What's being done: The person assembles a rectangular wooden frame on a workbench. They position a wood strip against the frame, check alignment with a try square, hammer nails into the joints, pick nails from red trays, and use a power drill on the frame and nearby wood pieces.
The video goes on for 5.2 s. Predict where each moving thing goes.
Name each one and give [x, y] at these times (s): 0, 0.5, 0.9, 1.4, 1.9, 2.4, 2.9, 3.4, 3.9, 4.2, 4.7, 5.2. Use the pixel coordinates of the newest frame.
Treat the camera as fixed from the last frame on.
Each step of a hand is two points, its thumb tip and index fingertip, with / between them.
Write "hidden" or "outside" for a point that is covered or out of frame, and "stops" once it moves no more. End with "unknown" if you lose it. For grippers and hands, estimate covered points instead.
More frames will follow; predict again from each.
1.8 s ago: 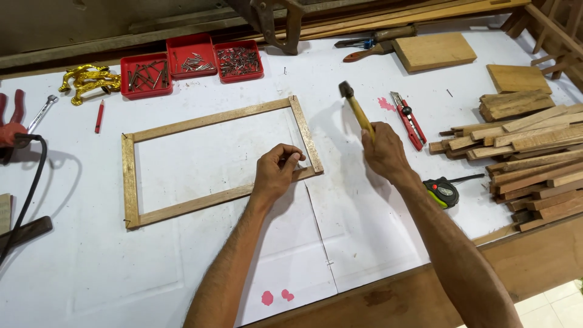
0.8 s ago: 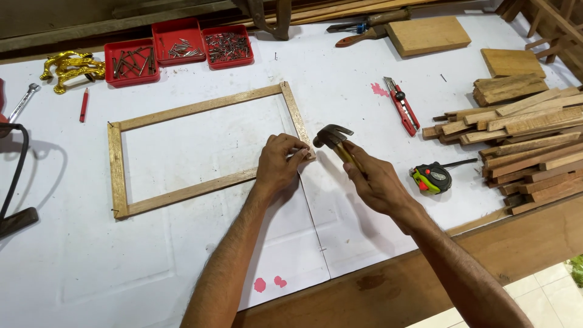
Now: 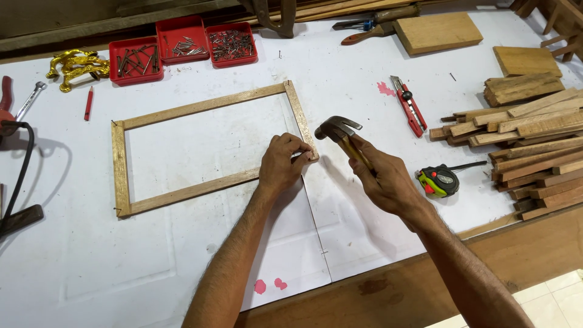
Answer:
claw hammer with wooden handle: [356, 155] [347, 168] [348, 168] [354, 167] [357, 181] [351, 173] [345, 178] [343, 176] [348, 176] [353, 168] [366, 165] [390, 178]
left hand: [311, 155]/[309, 153] [315, 159]/[306, 157] [313, 159]/[307, 158] [315, 166]/[307, 150] [314, 166]/[306, 154] [310, 167]/[303, 156] [311, 167]/[301, 157] [314, 169]/[304, 156] [309, 168]/[302, 158] [310, 169]/[303, 157] [306, 172]/[305, 156] [233, 193]/[232, 168]
right hand: [354, 161]/[354, 137] [346, 175]/[340, 148] [347, 175]/[344, 150] [352, 167]/[349, 144] [357, 164]/[344, 154] [352, 185]/[351, 159] [348, 190]/[341, 166] [344, 187]/[337, 159] [351, 186]/[346, 160] [355, 175]/[351, 148] [369, 173]/[369, 153] [312, 182]/[305, 156]

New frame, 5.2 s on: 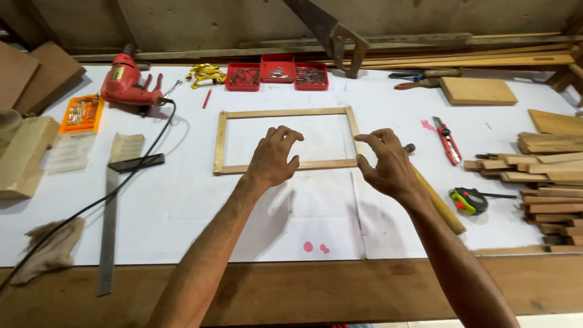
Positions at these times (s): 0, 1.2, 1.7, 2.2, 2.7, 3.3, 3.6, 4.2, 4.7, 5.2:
metal try square with black handle: [111, 200] [87, 244] [122, 188] [215, 128] [316, 120] [315, 147] [315, 148] [317, 150] [316, 153] [307, 134]
left hand: [296, 159]/[300, 139] [103, 202]/[97, 197] [109, 191]/[100, 187] [228, 154]/[218, 151] [306, 144]/[295, 134] [314, 151]/[307, 143] [312, 154]/[304, 149] [314, 155]/[307, 149] [314, 158]/[305, 152] [307, 145]/[296, 132]
right hand: [358, 158]/[358, 137] [138, 187]/[141, 176] [183, 165]/[194, 158] [287, 126]/[297, 114] [355, 132]/[357, 122] [349, 131]/[351, 126] [359, 134]/[363, 128] [356, 142]/[358, 135] [355, 142]/[358, 136] [346, 141]/[364, 115]

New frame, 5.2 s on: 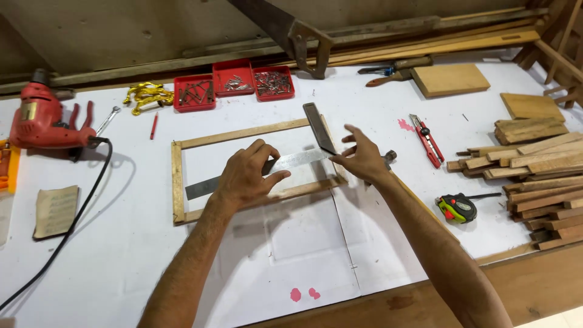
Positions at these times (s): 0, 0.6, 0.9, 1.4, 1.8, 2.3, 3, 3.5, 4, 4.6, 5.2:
metal try square with black handle: [287, 162] [219, 197] [220, 237] [197, 270] stops
red corded power drill: [38, 118] [38, 118] [38, 118] [38, 118] [38, 118] [38, 118] [38, 118] [38, 118] [38, 118] [46, 141] outside
left hand: [289, 176]/[275, 161] [192, 219]/[183, 227] [193, 251]/[186, 251] [146, 242]/[135, 240] [79, 206]/[65, 204] [96, 203]/[82, 206] [54, 174]/[46, 173] outside [14, 170]/outside [29, 167]/[30, 162] outside
right hand: [331, 159]/[345, 127] [251, 194]/[253, 185] [244, 238]/[254, 232] [207, 224]/[216, 222] [156, 183]/[163, 182] [88, 148]/[101, 149] [88, 135]/[101, 135] [58, 169]/[77, 165] [61, 178]/[64, 132] [66, 174]/[79, 153] [5, 184]/[19, 163]

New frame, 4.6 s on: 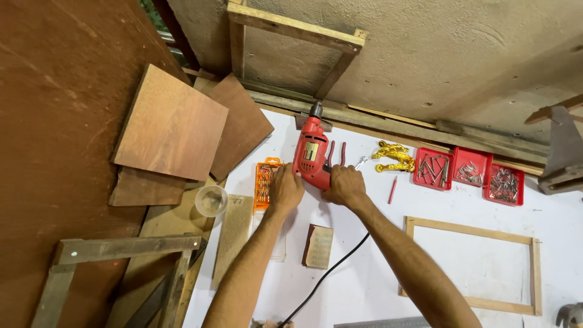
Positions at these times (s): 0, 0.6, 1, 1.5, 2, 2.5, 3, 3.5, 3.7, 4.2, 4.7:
red corded power drill: [312, 153] [291, 154] [285, 156] [301, 144] [308, 133] [301, 132] [300, 129] [302, 127] [302, 128] [298, 123] [298, 123]
left hand: [298, 174]/[293, 166] [274, 163]/[264, 164] [280, 170]/[265, 156] [295, 148]/[285, 132] [296, 130]/[291, 118] [283, 134]/[278, 125] [262, 210]/[258, 207] [221, 169]/[218, 164] [218, 170]/[216, 165] [227, 178]/[224, 167] [317, 184]/[314, 168]
right hand: [326, 196]/[338, 179] [306, 202]/[318, 188] [301, 204]/[312, 188] [278, 184]/[303, 183] [275, 156]/[294, 165] [274, 156]/[288, 161] [273, 147]/[278, 151] [274, 134]/[278, 139] [276, 139]/[280, 145] [283, 146]/[285, 146] [362, 192]/[377, 170]

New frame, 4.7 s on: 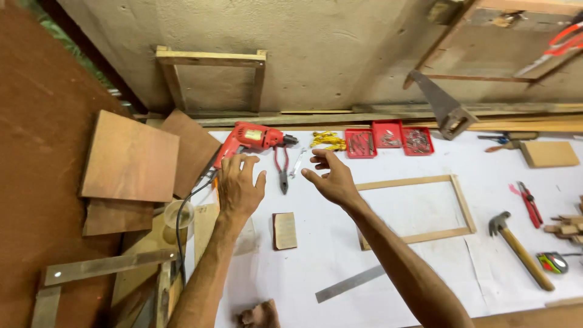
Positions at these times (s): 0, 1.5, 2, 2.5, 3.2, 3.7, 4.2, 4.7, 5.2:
claw hammer with wooden handle: [520, 250] [520, 250] [520, 250] [520, 250] [520, 250] [520, 250] [520, 250] [508, 232] [513, 229]
rectangular wooden frame: [412, 211] [429, 211] [418, 216] [424, 221] stops
left hand: [264, 174]/[257, 161] [391, 214]/[382, 201] [372, 221]/[365, 209] [372, 224]/[365, 213] [367, 261]/[362, 251] [366, 258]/[362, 249] [427, 237]/[424, 232] [509, 243]/[511, 229] [511, 235]/[518, 229]
right hand: [304, 172]/[314, 153] [474, 213]/[483, 203] [477, 215]/[480, 208] [456, 222]/[466, 209] [375, 261]/[369, 247] [375, 259]/[370, 246] [450, 249]/[450, 233] [524, 252]/[536, 237] [540, 252]/[547, 241]

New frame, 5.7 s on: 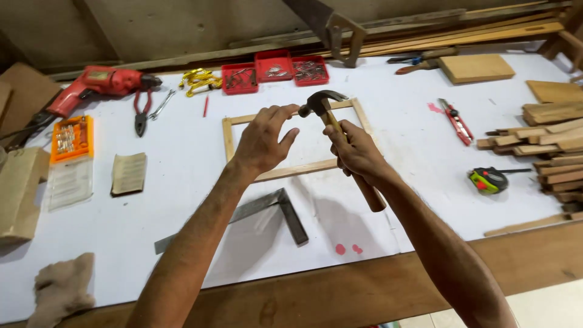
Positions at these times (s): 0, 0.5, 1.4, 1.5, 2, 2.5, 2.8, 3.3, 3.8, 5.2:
claw hammer with wooden handle: [339, 137] [274, 162] [255, 176] [257, 181] [259, 188] [291, 161] [365, 145] [426, 168] [424, 166] [388, 118]
left hand: [297, 132]/[296, 108] [223, 203]/[226, 172] [226, 198]/[226, 184] [226, 198]/[226, 185] [229, 202]/[228, 185] [241, 190]/[234, 174] [308, 156]/[303, 144] [364, 164]/[365, 144] [366, 152]/[368, 133] [372, 146]/[361, 118]
right hand: [328, 127]/[327, 140] [256, 156]/[268, 171] [244, 183]/[256, 183] [248, 188]/[258, 191] [249, 193]/[262, 197] [282, 165]/[294, 175] [365, 148]/[367, 151] [421, 170]/[431, 167] [421, 167]/[430, 167] [385, 112]/[387, 98]

